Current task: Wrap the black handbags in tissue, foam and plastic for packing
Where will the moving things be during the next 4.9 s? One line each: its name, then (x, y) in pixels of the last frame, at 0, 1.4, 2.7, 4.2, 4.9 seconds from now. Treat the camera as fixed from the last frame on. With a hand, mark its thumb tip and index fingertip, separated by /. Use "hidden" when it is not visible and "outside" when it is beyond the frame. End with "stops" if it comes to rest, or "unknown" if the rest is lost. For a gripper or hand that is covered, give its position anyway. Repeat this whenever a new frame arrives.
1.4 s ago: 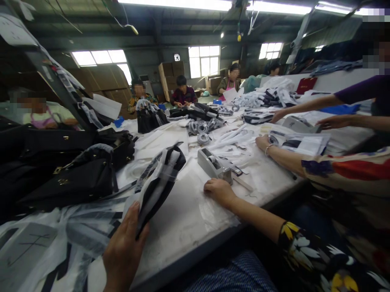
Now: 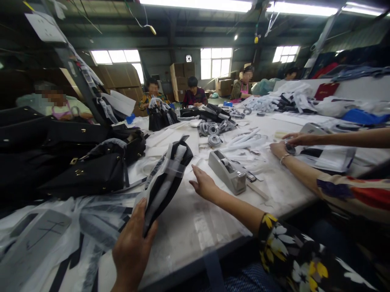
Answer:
black handbag in white wrapping: (165, 180) (197, 217) (197, 220) (203, 212) (204, 211)
left hand: (154, 218)/(142, 202) (190, 263)/(203, 250) (192, 260)/(205, 246) (187, 257)/(190, 248) (186, 268)/(192, 245)

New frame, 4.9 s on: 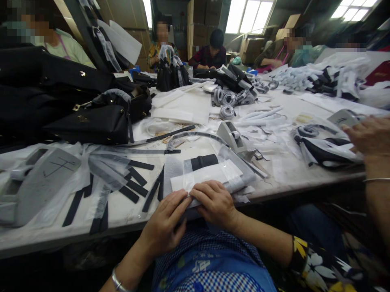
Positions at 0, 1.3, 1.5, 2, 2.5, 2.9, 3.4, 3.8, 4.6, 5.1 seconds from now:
black handbag in white wrapping: (206, 174) (199, 179) (202, 173) (207, 179) (207, 175) (205, 175) (204, 175) (201, 172) (202, 173) (204, 175)
clear plastic strip: hidden (209, 215) (209, 215) (213, 224) (187, 243) (191, 249) (197, 235) (189, 188) (188, 180) (184, 183)
left hand: (183, 214)/(191, 199) (179, 206)/(191, 196) (180, 205)/(191, 195) (183, 204)/(192, 195) (182, 202)/(191, 193) (181, 202)/(190, 193) (182, 203)/(191, 192) (181, 205)/(187, 197) (182, 203)/(188, 188) (181, 203)/(189, 188)
right hand: (196, 201)/(189, 193) (182, 168)/(180, 169) (211, 196)/(200, 185) (214, 216)/(205, 215) (184, 234)/(178, 233) (188, 253)/(184, 249) (197, 226)/(185, 226) (191, 183)/(182, 184) (185, 170)/(184, 161) (239, 135)/(244, 143)

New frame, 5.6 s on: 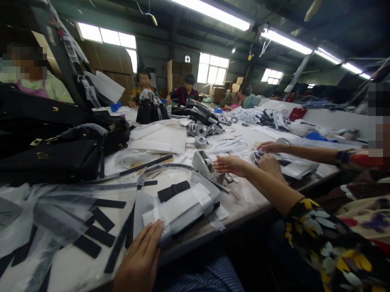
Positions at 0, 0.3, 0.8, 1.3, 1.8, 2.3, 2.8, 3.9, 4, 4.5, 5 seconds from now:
black handbag in white wrapping: (178, 204) (177, 205) (177, 204) (174, 206) (171, 211) (171, 212) (171, 208) (174, 207) (173, 207) stops
small piece of clear tape: hidden (224, 179) (226, 179) (178, 211) (160, 218) (161, 221) hidden hidden hidden hidden hidden

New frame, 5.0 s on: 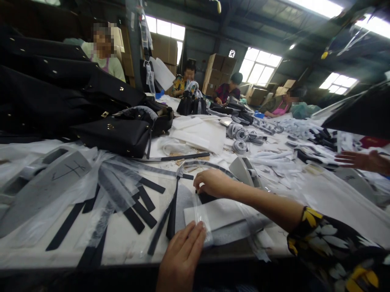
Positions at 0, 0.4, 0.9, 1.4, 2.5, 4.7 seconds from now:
black handbag in white wrapping: (216, 213) (217, 212) (217, 212) (216, 214) (221, 205) hidden
left hand: (195, 246)/(206, 231) (196, 245)/(206, 231) (196, 245)/(206, 231) (193, 246)/(205, 231) (194, 137)/(184, 144) unknown
right hand: (201, 190)/(198, 191) (200, 188)/(198, 188) (192, 189)/(189, 187) (187, 205)/(188, 192) (267, 209)/(267, 182) (269, 134)/(260, 134)

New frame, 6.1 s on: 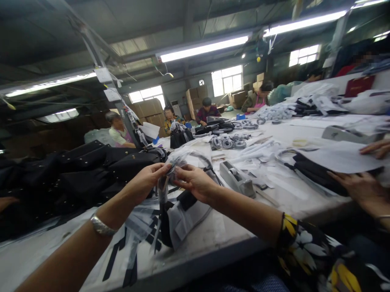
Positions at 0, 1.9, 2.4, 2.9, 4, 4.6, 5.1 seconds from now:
black handbag in white wrapping: (188, 209) hidden hidden (193, 194) (188, 201) (188, 201) (186, 206)
coiled strap in plastic: (175, 169) hidden hidden (177, 166) (178, 167) (180, 166) (184, 166)
narrow cardboard strip: hidden hidden hidden (268, 155) (227, 206) (222, 189) (188, 170)
right hand: (172, 165)/(176, 169) (269, 168)/(271, 165) (266, 169)/(268, 167) (277, 155)/(276, 158) (236, 207)/(239, 208) (228, 194)/(227, 197) (187, 176)/(190, 182)

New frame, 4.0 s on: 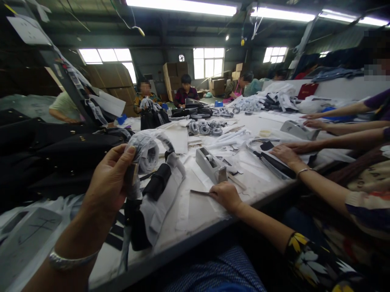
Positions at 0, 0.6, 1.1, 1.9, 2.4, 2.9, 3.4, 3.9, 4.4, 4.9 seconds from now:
black handbag in white wrapping: (157, 199) (156, 198) (154, 205) (153, 205) (152, 206) (154, 209) (156, 213) (162, 210) (160, 205) (165, 197)
coiled strap in plastic: (144, 154) (148, 153) (153, 154) (152, 152) (151, 150) (158, 148) (156, 149) (156, 152) stops
narrow cardboard strip: (202, 193) (198, 178) (158, 158) (137, 156) (155, 160) (147, 155) (147, 159) (145, 160) (149, 163) (151, 163)
left hand: (141, 150)/(133, 148) (141, 150)/(137, 148) (146, 153)/(142, 150) unknown
right hand: (210, 193)/(212, 194) (204, 183)/(203, 186) (157, 167)/(162, 173) (146, 151)/(151, 167) (166, 153)/(158, 157) (156, 156)/(156, 167) (151, 155)/(155, 164) (150, 159)/(156, 169) (165, 160)/(158, 158) (216, 157)/(216, 166)

